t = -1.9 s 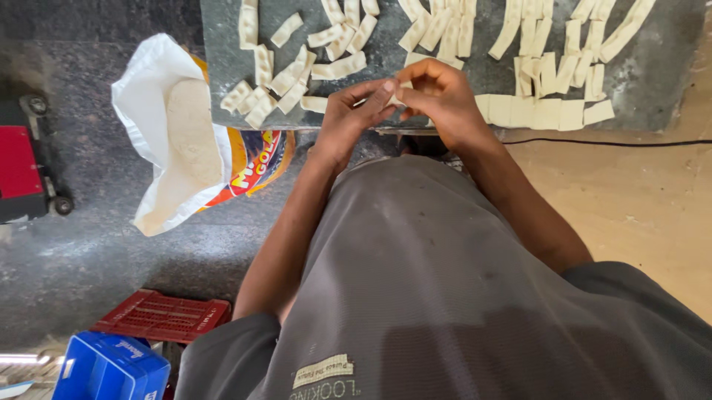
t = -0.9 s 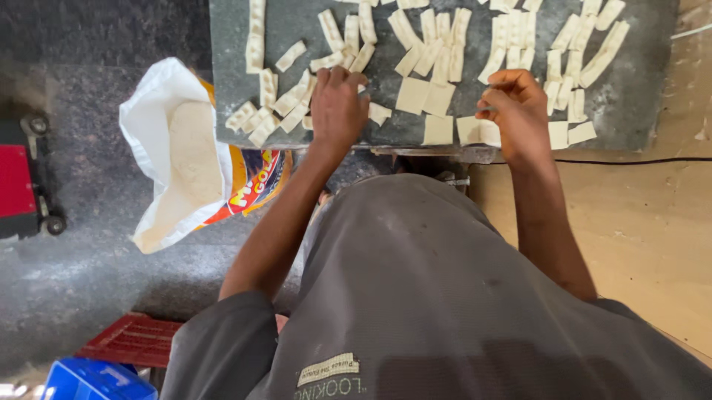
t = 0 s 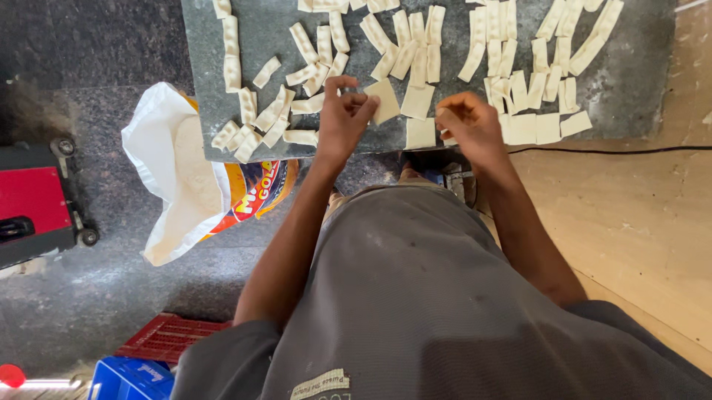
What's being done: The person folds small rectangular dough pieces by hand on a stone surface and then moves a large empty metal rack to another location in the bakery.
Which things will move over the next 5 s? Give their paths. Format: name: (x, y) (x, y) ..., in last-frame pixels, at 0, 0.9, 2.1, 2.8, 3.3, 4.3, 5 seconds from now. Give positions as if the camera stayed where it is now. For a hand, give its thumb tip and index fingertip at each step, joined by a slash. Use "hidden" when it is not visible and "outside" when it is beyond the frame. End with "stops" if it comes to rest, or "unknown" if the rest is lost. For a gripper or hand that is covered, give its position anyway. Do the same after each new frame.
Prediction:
small rectangular dough piece: (382, 101) (381, 124) (385, 94) (374, 95) stops
small rectangular dough piece: (417, 101) (417, 101) (417, 101) (412, 102) (355, 120) (360, 130) (370, 145)
left hand: (376, 100)/(358, 86) (370, 122)/(375, 112) (383, 96)/(360, 70) (379, 143)/(369, 130) (365, 126)/(365, 121) (363, 138)/(351, 131) (372, 146)/(361, 132)
right hand: (440, 112)/(439, 109) (398, 122)/(394, 111) (441, 101)/(444, 90) (423, 95)/(425, 90) (374, 123)/(372, 104) (373, 120)/(366, 109) (422, 121)/(423, 99)

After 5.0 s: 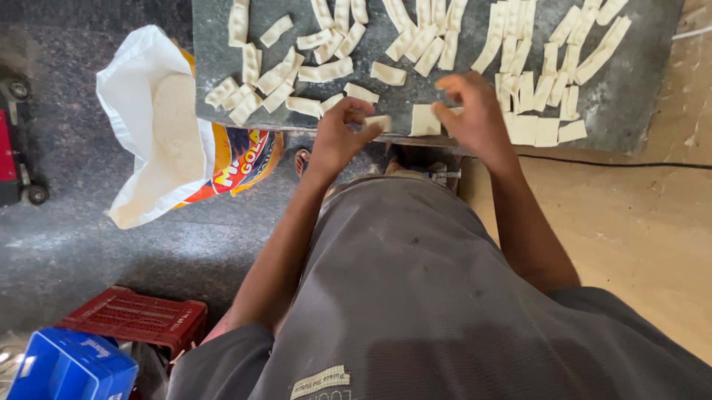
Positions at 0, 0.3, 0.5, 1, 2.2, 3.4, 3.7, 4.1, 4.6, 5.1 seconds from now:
small rectangular dough piece: (377, 123) (375, 111) (368, 114) hidden (411, 100) stops
small rectangular dough piece: (426, 120) (421, 119) (421, 124) (412, 101) hidden hidden hidden (367, 113) stops
small rectangular dough piece: hidden hidden hidden hidden (460, 120) (375, 114) (398, 122) (408, 106) hidden hidden
small rectangular dough piece: hidden hidden hidden hidden hidden hidden hidden hidden (468, 128) (443, 82)
left hand: (380, 125)/(369, 109) (369, 117)/(357, 100) (367, 118)/(353, 102) (400, 114)/(396, 89) (393, 106)/(391, 93) (364, 114)/(369, 104) (379, 124)/(386, 118) (432, 112)/(422, 96) (424, 108)/(427, 82) (425, 80)/(419, 70)
right hand: (433, 106)/(438, 83) (426, 125)/(424, 91) (424, 126)/(433, 114) (414, 100)/(412, 85) (459, 132)/(458, 107) (390, 108)/(381, 100) (414, 112)/(400, 110) (472, 111)/(471, 95) (478, 121)/(477, 117) (471, 77)/(464, 69)

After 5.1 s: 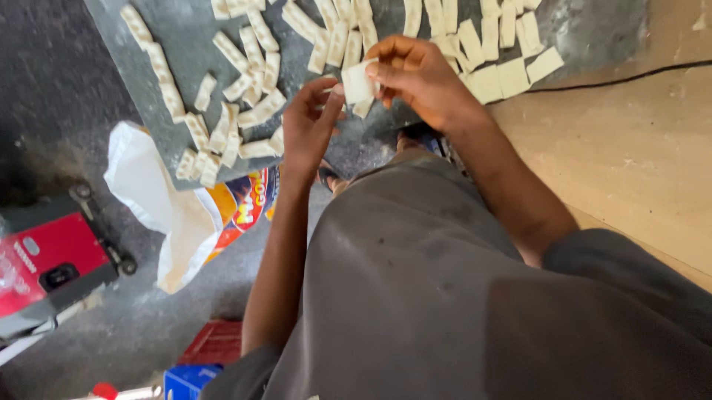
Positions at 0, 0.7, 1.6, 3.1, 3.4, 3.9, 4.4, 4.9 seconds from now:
small rectangular dough piece: (358, 82) (328, 83) (342, 105) (386, 97) stops
small rectangular dough piece: (483, 86) (483, 86) (483, 86) (483, 86) (463, 86) (464, 86) (368, 104) (332, 126)
left hand: (340, 88)/(334, 76) (290, 96)/(289, 81) (322, 117)/(320, 101) (323, 126)/(317, 118) (318, 132)/(314, 126) (321, 133)/(319, 127) (333, 127)/(329, 115) (325, 138)/(321, 133)
right hand: (375, 72)/(368, 64) (334, 89)/(327, 77) (339, 108)/(336, 80) (464, 73)/(468, 72) (468, 83)/(474, 73) (468, 86)/(475, 73) (378, 101)/(377, 95) (329, 127)/(336, 118)

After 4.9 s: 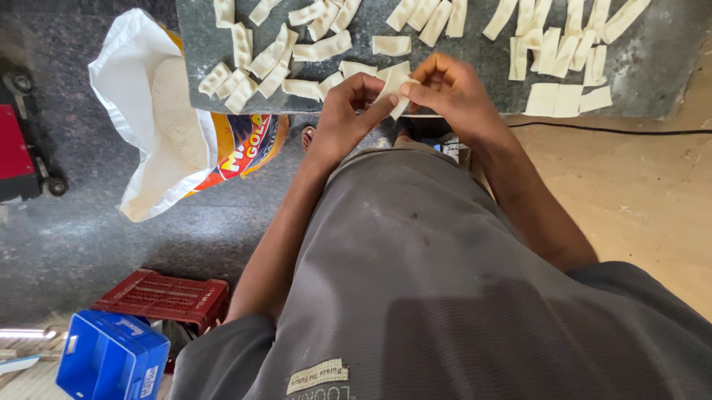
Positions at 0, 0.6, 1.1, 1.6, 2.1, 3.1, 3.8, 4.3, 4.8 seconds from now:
small rectangular dough piece: (397, 91) (382, 94) (389, 103) (401, 102) (425, 99) (480, 55) hidden hidden hidden
small rectangular dough piece: (542, 99) (542, 99) (542, 99) (542, 99) (542, 89) (542, 69) (433, 71) (416, 69) hidden
left hand: (394, 99)/(387, 94) (374, 104)/(378, 89) (372, 102)/(382, 96) (387, 102)/(382, 88) (411, 107)/(405, 83) (458, 67)/(456, 48) (424, 74)/(428, 59) (404, 88)/(404, 78) (292, 126)/(287, 122)
right hand: (404, 88)/(411, 82) (404, 82)/(394, 77) (392, 105)/(385, 80) (396, 107)/(397, 72) (470, 77)/(470, 63) (535, 77)/(542, 68) (451, 65)/(443, 58) (433, 63)/(436, 55) outside

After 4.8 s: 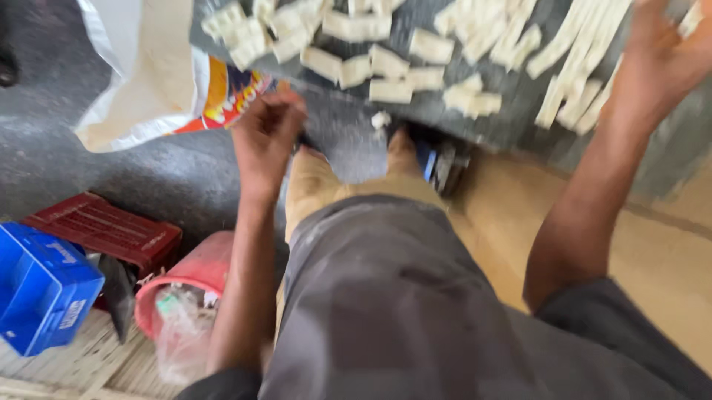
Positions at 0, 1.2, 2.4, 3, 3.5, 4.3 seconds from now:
small rectangular dough piece: (380, 120) (350, 126) (331, 143) (324, 156) (310, 181) (332, 77)
small rectangular dough piece: hidden hidden (354, 119) (289, 161) (297, 192) (429, 101)
left hand: (300, 104)/(295, 98) (291, 156)/(294, 142) (316, 158)/(316, 156) (295, 170)/(305, 167) (304, 197)/(311, 185) (327, 91)/(331, 64)
right hand: (639, 11)/(645, 3) (337, 135)/(339, 135) (361, 121)/(364, 117) (312, 165)/(316, 159) (324, 181)/(326, 152) (454, 105)/(461, 84)

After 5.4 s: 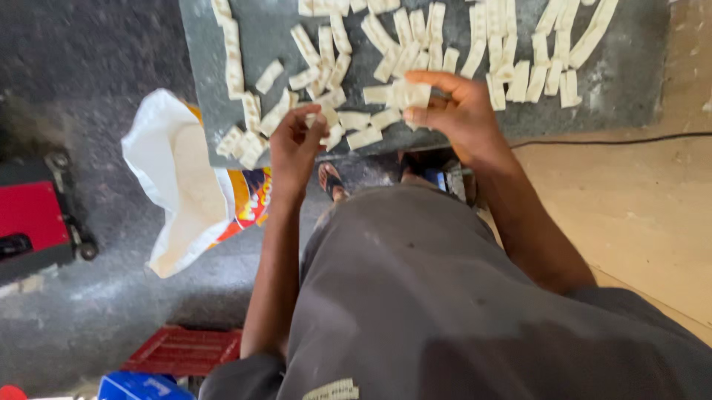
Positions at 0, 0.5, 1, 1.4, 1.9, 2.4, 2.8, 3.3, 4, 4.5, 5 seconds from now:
small rectangular dough piece: (319, 119) hidden hidden hidden hidden hidden hidden hidden (439, 120) (483, 96) (343, 177)
small rectangular dough piece: (412, 96) (404, 111) (403, 131) (399, 150) (394, 156) (446, 111) (467, 97) (482, 110) hidden hidden hidden
left hand: (322, 118)/(321, 108) (399, 129)/(396, 97) (395, 139)/(394, 124) (391, 157)/(396, 147) (386, 164)/(382, 157) (344, 121)/(331, 105) (330, 108)/(331, 107) (391, 121)/(400, 115) (418, 119)/(424, 111) (358, 166)/(357, 159) (284, 261)/(279, 252)
right hand: (410, 108)/(411, 70) (400, 125)/(399, 90) (410, 141)/(405, 127) (410, 152)/(402, 148) (404, 160)/(397, 155) (469, 105)/(459, 107) (479, 105)/(476, 87) (429, 138)/(425, 116) (445, 127)/(444, 117) (484, 91)/(485, 89) (343, 160)/(346, 165)

